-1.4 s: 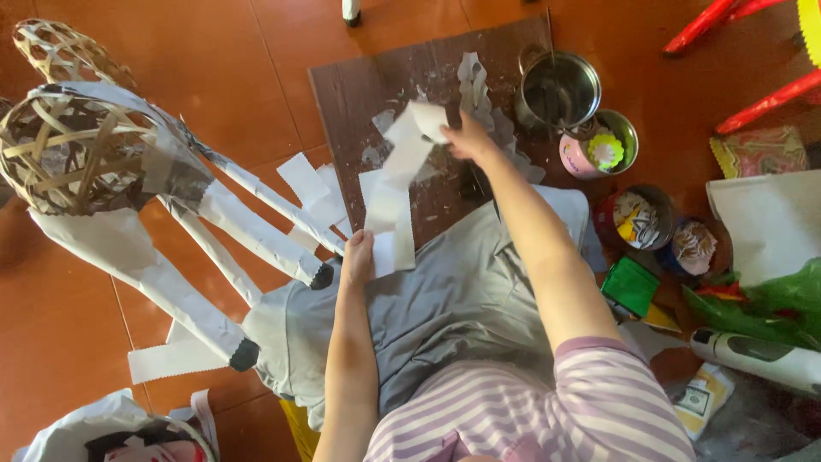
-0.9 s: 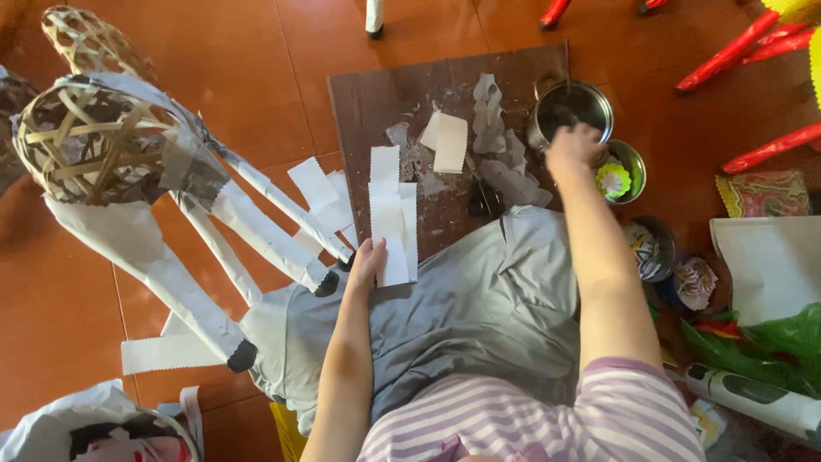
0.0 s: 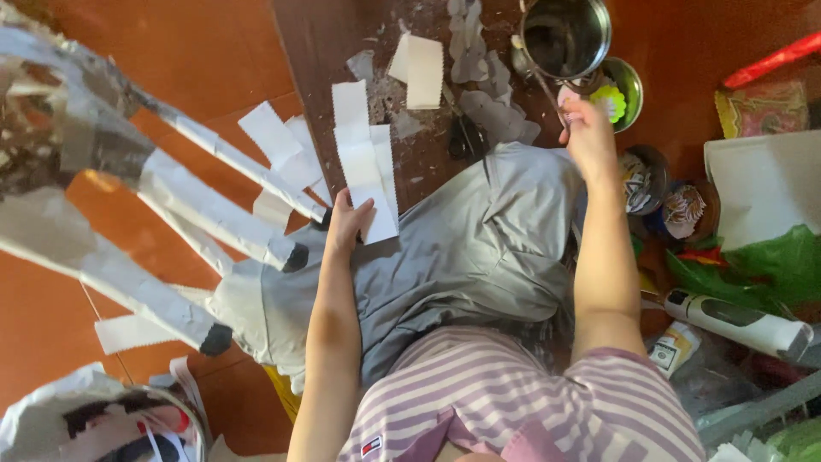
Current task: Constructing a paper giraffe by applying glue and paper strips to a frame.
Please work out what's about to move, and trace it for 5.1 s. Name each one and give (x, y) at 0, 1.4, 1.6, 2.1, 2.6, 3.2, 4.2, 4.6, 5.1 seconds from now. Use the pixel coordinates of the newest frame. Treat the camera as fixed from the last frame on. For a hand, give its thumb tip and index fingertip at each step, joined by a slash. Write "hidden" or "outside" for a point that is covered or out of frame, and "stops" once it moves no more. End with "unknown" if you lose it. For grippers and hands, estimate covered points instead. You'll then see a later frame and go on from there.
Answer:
bamboo and paper giraffe frame: (77, 180) (77, 180) (77, 180) (77, 180) (77, 180) (77, 180) (77, 180) (111, 234) (111, 196)
thin wooden glue brush: (545, 87) (389, 256) (407, 246) (356, 116) (372, 118) (525, 66) (488, 75) stops
long white serrated paper strip: (361, 160) (355, 182) (351, 182) (357, 159) (356, 157) (354, 171) (391, 162) (392, 177) (292, 153)
left hand: (372, 199)/(359, 186) (348, 198)/(362, 187) (343, 197)/(357, 189) (357, 198)/(368, 192) (357, 198)/(369, 192) (360, 209)/(369, 204) (261, 218)/(277, 199) (245, 209)/(200, 190) (258, 273)/(261, 226)
right hand: (568, 112)/(560, 107) (427, 285)/(419, 272) (444, 277)/(436, 263) (385, 142)/(372, 127) (400, 142)/(389, 128) (518, 82)/(506, 84) (434, 151)/(427, 131) (415, 177)/(399, 153) (312, 148)/(299, 132)

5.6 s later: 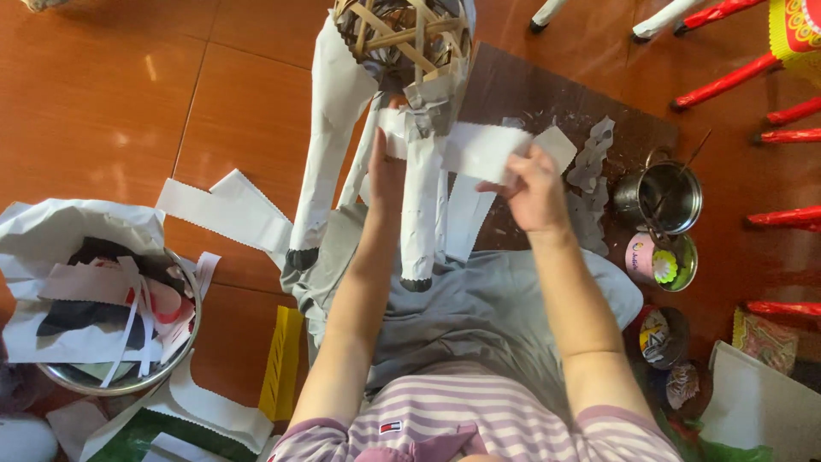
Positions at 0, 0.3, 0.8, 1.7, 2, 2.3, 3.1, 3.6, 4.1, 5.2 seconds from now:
bamboo and paper giraffe frame: (389, 96) (383, 90) (373, 83) (380, 90) (383, 92) (373, 76) (371, 69) (371, 72) (369, 71) (369, 83)
long white serrated paper strip: (459, 146) (452, 126) (399, 93) (393, 105) (381, 108) (395, 84) (419, 67) (413, 74) (416, 75) (403, 93)
left hand: (379, 130)/(398, 106) (380, 124)/(407, 134) (400, 117)/(416, 143) (368, 109)/(391, 94) (388, 106)/(400, 92) (395, 100)/(394, 88) (431, 114)/(424, 43) (427, 121)/(427, 43) (428, 123)/(424, 47) (441, 182)/(408, 128)
right hand: (516, 159)/(499, 137) (511, 111)/(492, 103) (410, 76)/(420, 91) (389, 108)/(390, 92) (388, 72)/(381, 64) (446, 57)/(446, 52) (445, 63)/(432, 73) (426, 64)/(415, 64) (445, 40)/(429, 33) (392, 67)/(415, 34)

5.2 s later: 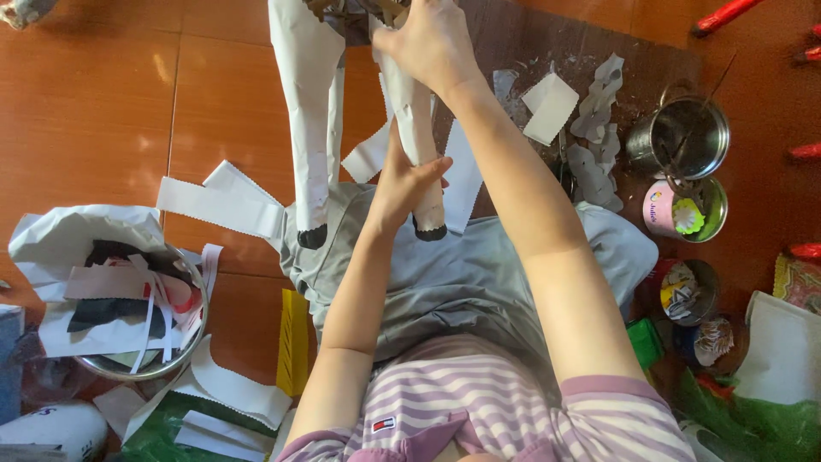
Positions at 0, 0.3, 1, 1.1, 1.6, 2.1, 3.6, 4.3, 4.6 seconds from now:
bamboo and paper giraffe frame: (359, 58) (355, 40) (302, 16) (301, 18) (339, 95) stops
thin wooden glue brush: (675, 163) (675, 163) (675, 163) (675, 163) (675, 163) (675, 163) (675, 163) (468, 217) (462, 227)
long white serrated paper strip: (400, 64) (398, 33) (355, 8) (351, 13) hidden hidden hidden hidden hidden
white serrated paper strip: (460, 180) (460, 180) (460, 180) (460, 180) (453, 149) (479, 152) (471, 152) (457, 149) (459, 159)
left hand: (448, 163)/(409, 104) (372, 170)/(384, 148) (280, 201)/(289, 160) (276, 197)/(287, 156) (328, 236)/(351, 245) (442, 164)/(441, 180) (444, 189)/(456, 175) (439, 184)/(448, 183) (439, 179)/(445, 177)
right hand: (386, 34)/outside (423, 12)/outside (382, 201)/(383, 123) (380, 188)/(388, 114) (442, 195)/(455, 173) (463, 186)/(461, 182) (569, 182)/(569, 163) (489, 255)/(486, 241) (482, 265)/(478, 252)

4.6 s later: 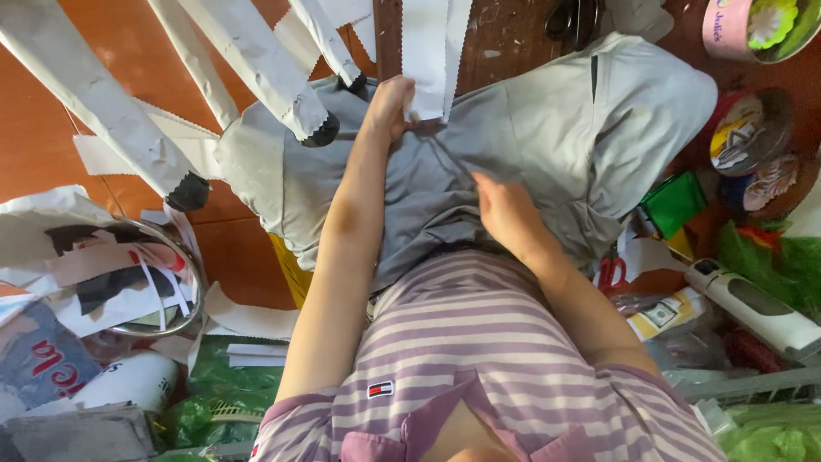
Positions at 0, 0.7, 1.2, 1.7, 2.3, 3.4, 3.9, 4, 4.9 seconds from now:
bamboo and paper giraffe frame: (167, 58) (167, 58) (167, 58) (167, 58) (167, 58) outside outside outside outside
thin wooden glue brush: (445, 150) (437, 8) outside outside outside stops
white serrated paper strip: (425, 54) (421, 49) (438, 36) (437, 48) (394, 69) outside outside outside outside
left hand: (414, 82)/(421, 78) (411, 84)/(423, 84) (414, 83)/(412, 80) (436, 109)/(429, 101) (357, 105)/(342, 81) outside outside outside outside
right hand: (480, 189)/(472, 174) (460, 57)/(448, 15) (480, 57)/(471, 23) outside (431, 45)/(429, 37) outside outside outside outside

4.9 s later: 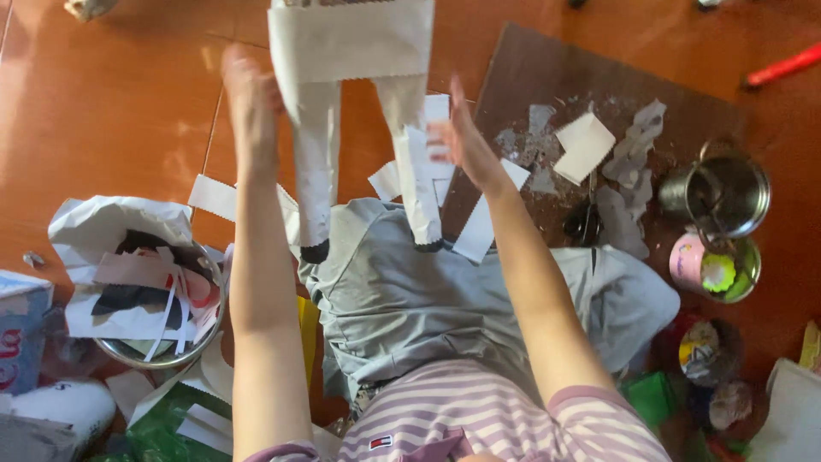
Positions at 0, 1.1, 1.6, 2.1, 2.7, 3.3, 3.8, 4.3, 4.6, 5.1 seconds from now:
thin wooden glue brush: (716, 218) (756, 193) (674, 224) (524, 182) (502, 269) (511, 169) (542, 166) (696, 201) (704, 210) (704, 210)
white serrated paper strip: (488, 216) (507, 192) (500, 194) (498, 192) (495, 185) (497, 188) (511, 190) (516, 184) (556, 191) (414, 64)
left hand: (245, 62)/(256, 47) (483, 224)/(471, 210) (478, 220)/(483, 209) (473, 226)/(482, 224) (469, 210)/(480, 211) (470, 218)/(481, 221) (476, 220)/(485, 216) (486, 214)/(494, 206) (537, 205)/(545, 193) (349, 60)/(346, 50)
right hand: (462, 102)/(458, 78) (758, 217)/(764, 214) (689, 255)/(689, 235) (540, 219)/(538, 207) (521, 312)/(518, 306) (522, 213)/(521, 187) (538, 191)/(546, 169) (694, 212)/(684, 193) (542, 199)/(549, 174) (540, 26)/(516, 5)

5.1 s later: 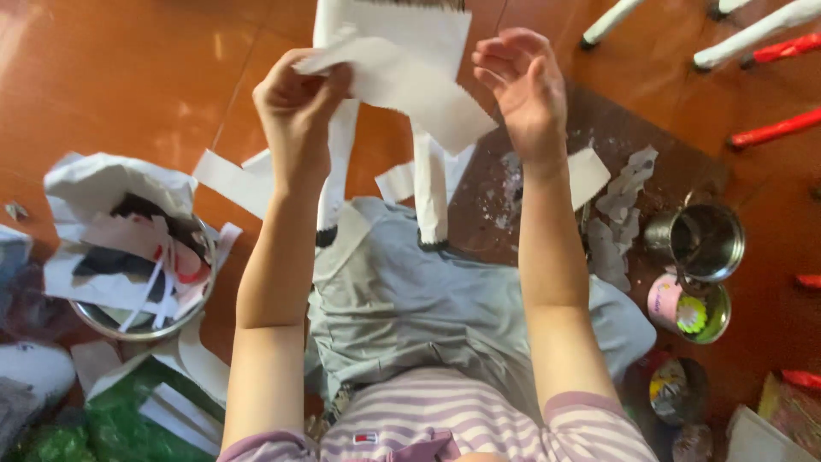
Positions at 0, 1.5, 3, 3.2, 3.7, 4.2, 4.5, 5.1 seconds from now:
bamboo and paper giraffe frame: (385, 83) (331, 43) (365, 146) stops
thin wooden glue brush: (686, 263) (686, 263) (686, 263) (686, 263) (686, 263) (686, 263) (686, 263) (666, 250)
white serrated paper strip: (404, 28) (343, 60) hidden hidden hidden (393, 39) stops
white serrated paper strip: (404, 83) (346, 4) hidden hidden hidden hidden (399, 14) (399, 14)
folded cream paper strip: (586, 176) (586, 176) (586, 176) (586, 176) (565, 175) (501, 197) (484, 195) (481, 197)
left hand: (344, 72)/(342, 63) outside (261, 212)/(259, 208) (263, 200)/(262, 194) (354, 278)/(360, 285) (483, 216)/(489, 219) (465, 215)/(469, 209) (466, 217)/(463, 208)
right hand: (523, 63)/(504, 42) (415, 11)/outside (485, 225)/(487, 215) (490, 231)/(492, 223) (539, 203)/(550, 189) (480, 235)/(473, 229) (618, 235)/(654, 217) (672, 249)/(674, 236)

